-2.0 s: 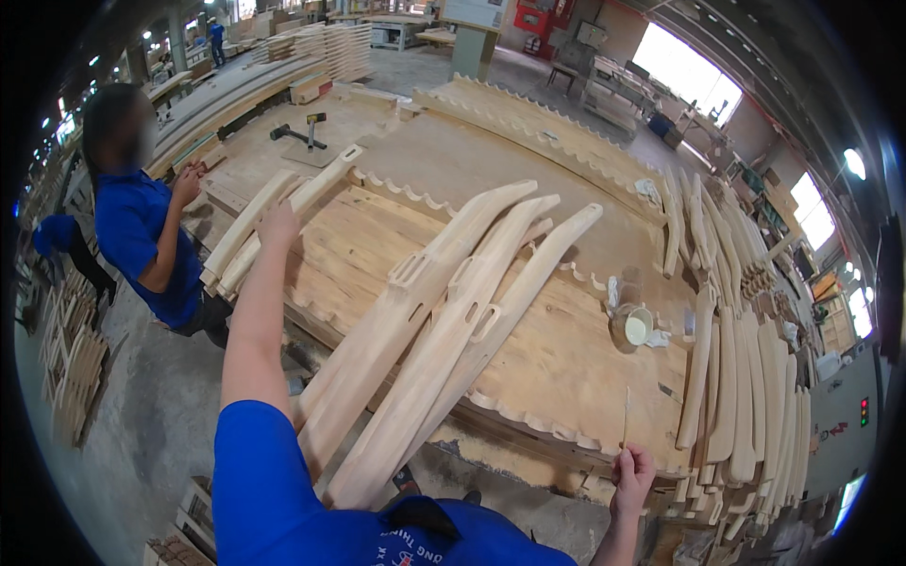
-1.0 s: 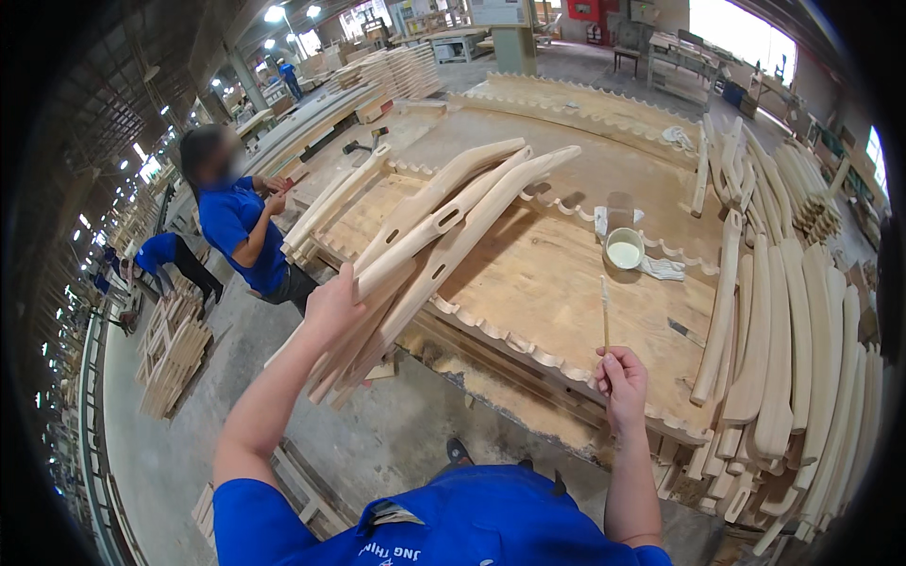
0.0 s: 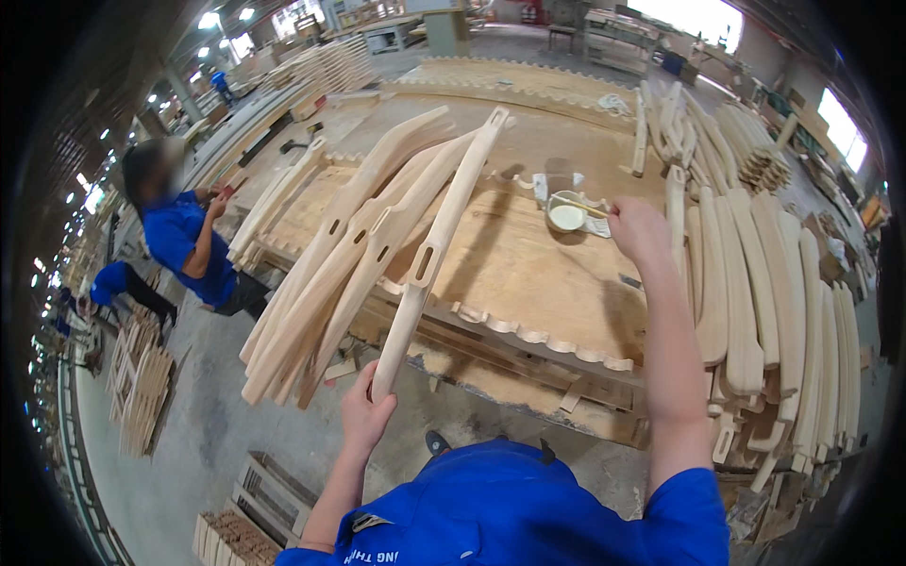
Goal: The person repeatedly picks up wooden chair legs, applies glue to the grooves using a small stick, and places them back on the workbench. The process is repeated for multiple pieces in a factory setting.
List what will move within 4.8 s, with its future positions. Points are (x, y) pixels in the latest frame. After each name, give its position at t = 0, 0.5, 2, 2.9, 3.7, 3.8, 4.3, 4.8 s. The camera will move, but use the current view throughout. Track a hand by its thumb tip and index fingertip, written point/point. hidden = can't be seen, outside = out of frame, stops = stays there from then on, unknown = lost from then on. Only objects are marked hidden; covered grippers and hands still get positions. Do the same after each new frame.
curved wooden chair leg: (423, 265) (463, 276) (451, 272) (462, 277) stops
thin wooden glue stick: (585, 208) (595, 221) (600, 222) (507, 255) (483, 290) (493, 279) (495, 275) (486, 285)
left hand: (392, 396)/(380, 362) (411, 400)/(402, 357) (424, 406)/(415, 373) stops
right hand: (617, 218)/(618, 216) (607, 214)/(608, 216) (618, 231)/(621, 230) (541, 262)/(542, 270) (517, 291)/(517, 290) stops

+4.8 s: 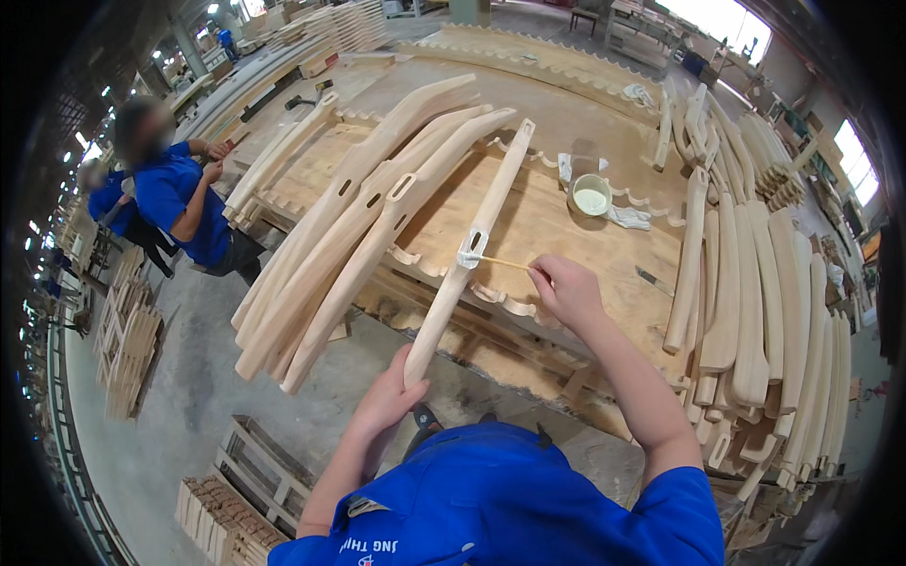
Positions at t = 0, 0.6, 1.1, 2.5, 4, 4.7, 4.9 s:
curved wooden chair leg: (471, 249) (446, 254) (456, 250) (501, 249) (483, 270) (321, 118) (255, 104)
thin wooden glue stick: (503, 263) (506, 261) (501, 269) (516, 235) (513, 218) (468, 143) (459, 128)
left hand: (428, 384)/(414, 348) (428, 384)/(415, 348) (429, 384)/(416, 350) (428, 386)/(415, 351) (423, 385)/(409, 344) (359, 308)/(359, 267) (270, 242)/(269, 206)
right hand: (535, 271)/(537, 270) (533, 273)/(533, 272) (529, 280)/(529, 280) (543, 255)/(544, 257) (553, 204)/(562, 206) (491, 154)/(493, 164) (469, 134)/(464, 147)

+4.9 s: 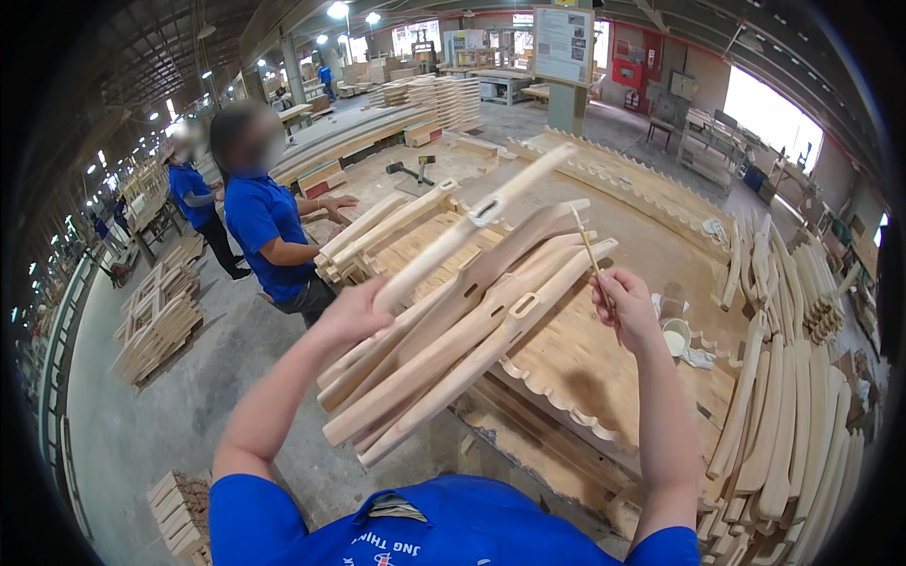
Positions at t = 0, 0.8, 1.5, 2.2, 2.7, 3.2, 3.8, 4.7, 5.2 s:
curved wooden chair leg: (481, 215) (428, 225) (390, 243) stops
curved wooden chair leg: (520, 316) (520, 316) (517, 312) (518, 320) (547, 334) (553, 350) (543, 344) (553, 343) (562, 347)
thin wooden glue stick: (595, 267) (691, 337) (682, 351) (690, 344) (689, 360) (692, 354) (686, 360) (692, 384) (692, 384)
small metal blade: hidden hidden hidden hidden hidden hidden hidden (720, 405) (640, 344)
left hand: (390, 320)/(391, 282) (394, 286)/(386, 272) (431, 408)/(463, 385) (443, 398)/(480, 367) (494, 433)/(487, 402) (474, 452)/(476, 415) (478, 458)/(472, 428) (494, 462)/(485, 434) (495, 458)/(483, 428)
right hand: (602, 275)/(595, 285) (712, 354)/(714, 354) (688, 358)/(688, 357) (695, 343)/(694, 343) (687, 368)/(687, 369) (700, 358)/(699, 358) (692, 366)/(693, 362) (717, 395)/(719, 394) (646, 338)/(641, 334)

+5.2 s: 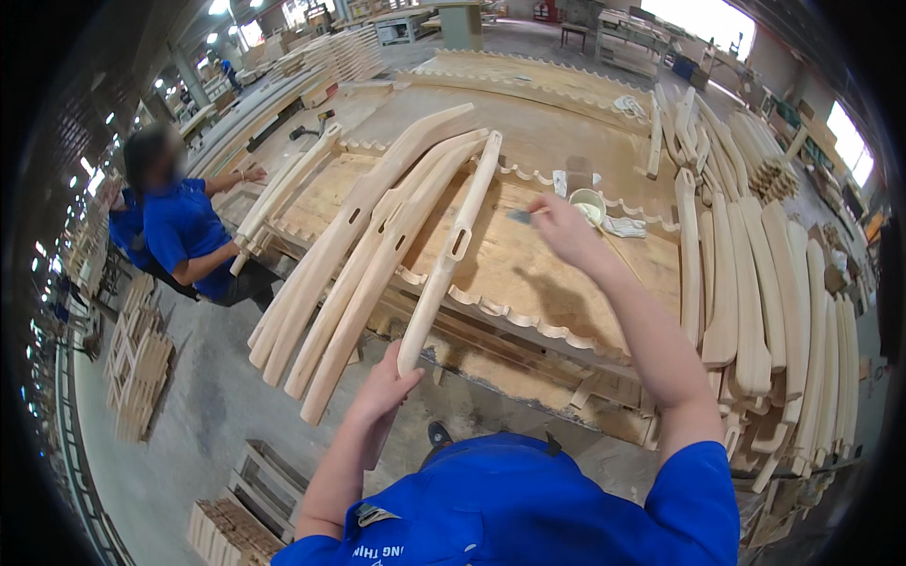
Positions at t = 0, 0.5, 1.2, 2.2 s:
small metal blade: (521, 216) hidden hidden (617, 210)
left hand: (422, 374)/(407, 347) (420, 371)/(404, 346) (426, 370)/(407, 340) (400, 354)/(408, 353)
right hand: (540, 213)/(537, 211) (468, 245)/(471, 244) (471, 238)/(474, 235) (618, 213)/(620, 207)

